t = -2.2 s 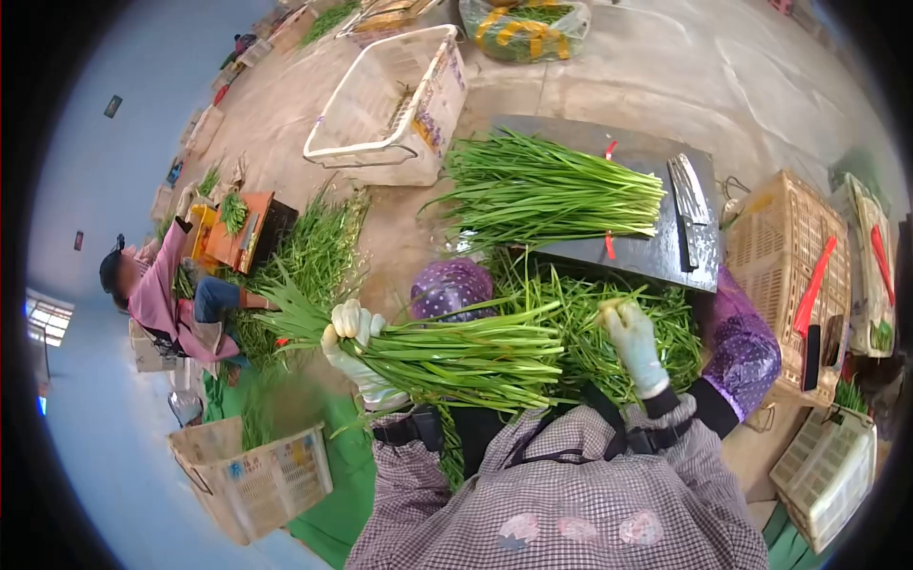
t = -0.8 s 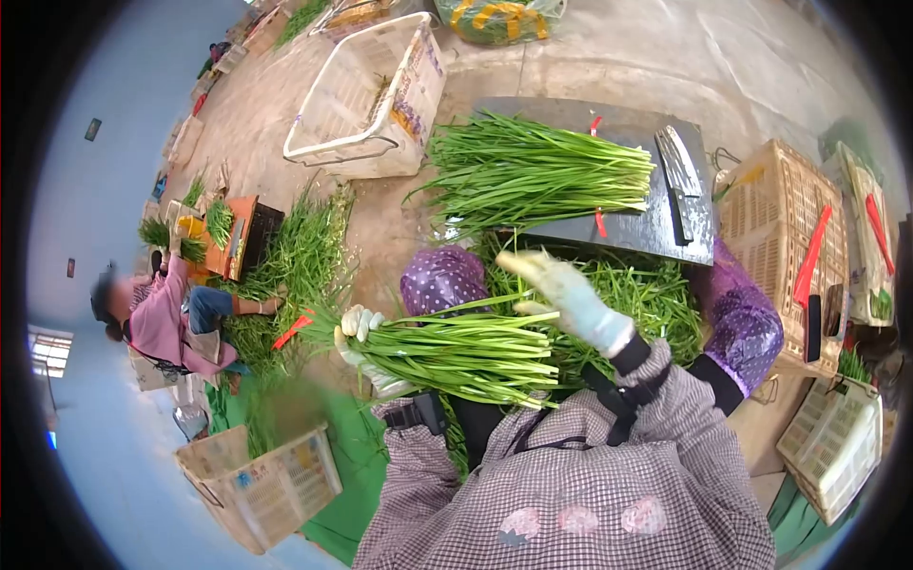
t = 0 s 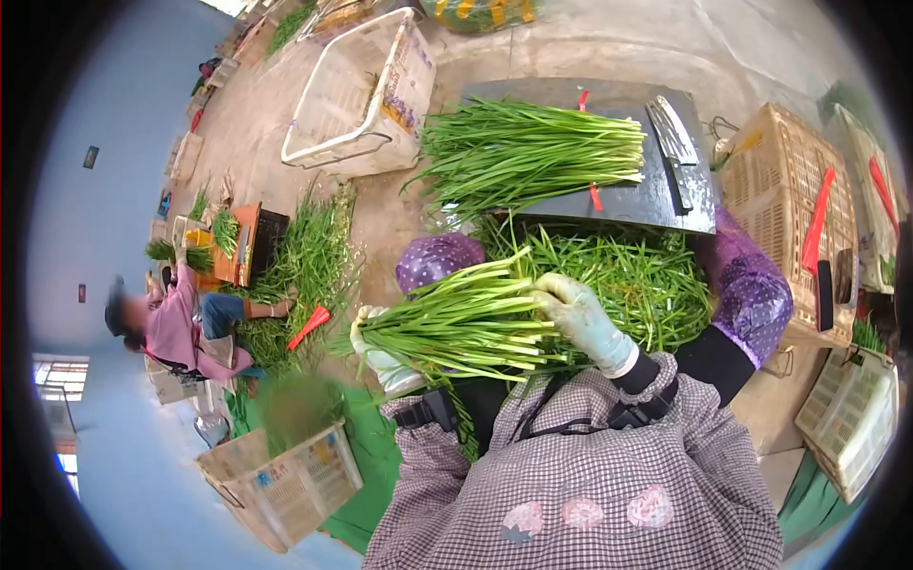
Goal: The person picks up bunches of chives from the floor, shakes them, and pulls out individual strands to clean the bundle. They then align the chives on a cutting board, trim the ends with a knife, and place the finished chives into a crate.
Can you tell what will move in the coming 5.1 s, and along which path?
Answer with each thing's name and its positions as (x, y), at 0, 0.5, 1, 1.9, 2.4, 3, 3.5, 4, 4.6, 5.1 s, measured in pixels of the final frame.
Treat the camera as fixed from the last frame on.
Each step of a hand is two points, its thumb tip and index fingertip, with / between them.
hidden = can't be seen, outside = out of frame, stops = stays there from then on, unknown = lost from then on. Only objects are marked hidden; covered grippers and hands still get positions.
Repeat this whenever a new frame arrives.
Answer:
bunch of green chives: (439, 325) (444, 319) (440, 318) (419, 324) (447, 310) (449, 300) (447, 295) (445, 289) stops
left hand: (356, 319)/(364, 318) (360, 319)/(372, 309) (351, 324)/(364, 307) (331, 335)/(337, 316) (348, 320)/(365, 302) (357, 320)/(383, 295) (389, 321)/(397, 306) (400, 324)/(392, 308) (400, 322)/(395, 309) (395, 322)/(387, 311)
right hand: (530, 304)/(526, 302) (554, 305)/(552, 280) (550, 321)/(539, 311) (510, 309)/(512, 305) (569, 317)/(563, 315) (545, 319)/(554, 288) (663, 258)/(661, 255) (563, 299)/(561, 293) (601, 287)/(584, 314) (561, 320)/(556, 332)

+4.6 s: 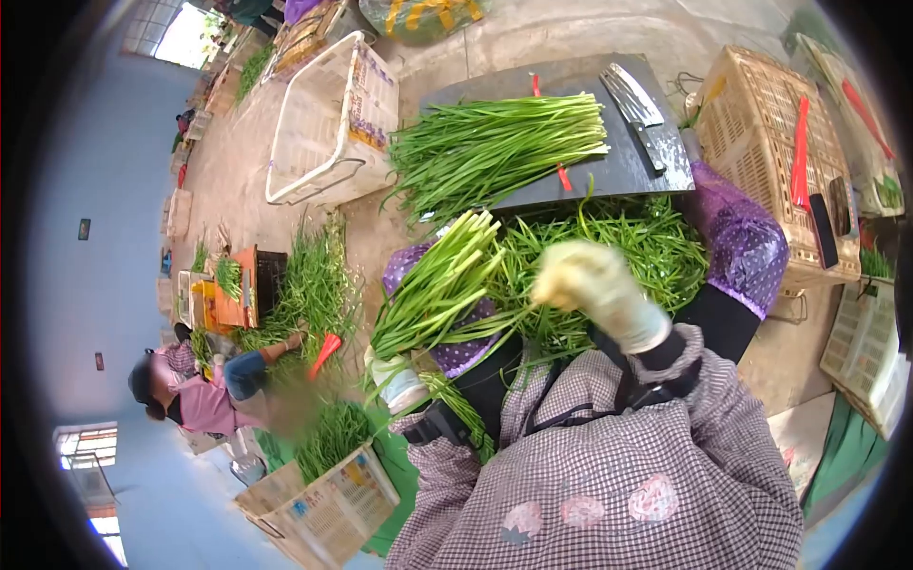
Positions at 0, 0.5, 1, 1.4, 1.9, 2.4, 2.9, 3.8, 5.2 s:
left hand: (394, 334)/(387, 322) (392, 335)/(383, 326) (393, 332)/(385, 321) (400, 329)/(394, 318) (393, 331)/(388, 323) (379, 338)/(364, 329) (351, 343)/(353, 324) (350, 342)/(358, 321) (369, 321)/(386, 303)
right hand: (554, 265)/(544, 295) (538, 305)/(536, 318) (522, 290)/(519, 286) (500, 285)/(501, 262) (623, 262)/(632, 254) (494, 269)/(497, 261) (511, 291)/(531, 287) (506, 302)/(511, 286) (470, 264)/(463, 258)

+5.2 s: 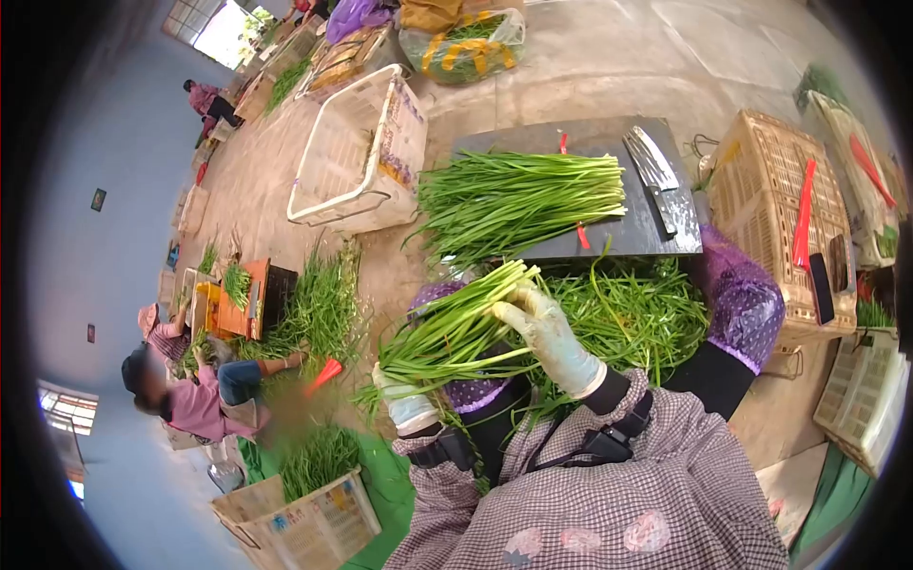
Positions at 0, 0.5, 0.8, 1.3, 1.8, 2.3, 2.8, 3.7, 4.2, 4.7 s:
left hand: (385, 353)/(403, 338) (392, 353)/(404, 339) (413, 354)/(417, 344) (405, 355)/(410, 343) (394, 358)/(404, 344) (403, 352)/(407, 341) (407, 352)/(410, 346) (422, 351)/(421, 345) (409, 350)/(409, 341) (382, 349)/(401, 341)
right hand: (497, 311)/(490, 305) (560, 285)/(555, 268) (494, 302)/(490, 293) (591, 263)/(574, 268) (713, 232)/(693, 246) (510, 298)/(502, 286) (622, 272)/(618, 271) (515, 299)/(513, 293) (609, 278)/(611, 270) (531, 306)/(542, 290)

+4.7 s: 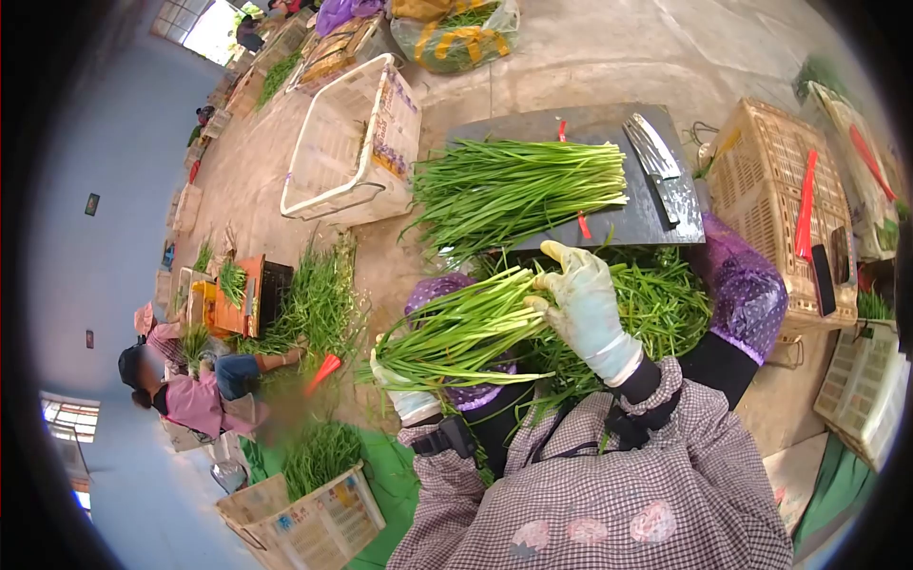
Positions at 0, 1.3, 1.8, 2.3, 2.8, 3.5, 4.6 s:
bunch of green chives: (448, 332) (444, 356) (444, 362) (446, 360) (442, 357) stops
left hand: (381, 346)/(400, 337) (353, 349)/(362, 349) (344, 348)/(352, 353) (352, 348)/(360, 348) (351, 357)/(360, 358) (355, 356)/(365, 355) (343, 350)/(353, 351)
right hand: (535, 300)/(545, 283) (560, 378)/(551, 365) (527, 348)/(517, 318) (523, 354)/(524, 331) (615, 325)/(613, 320) (600, 297)/(589, 303) (655, 359)/(653, 337)

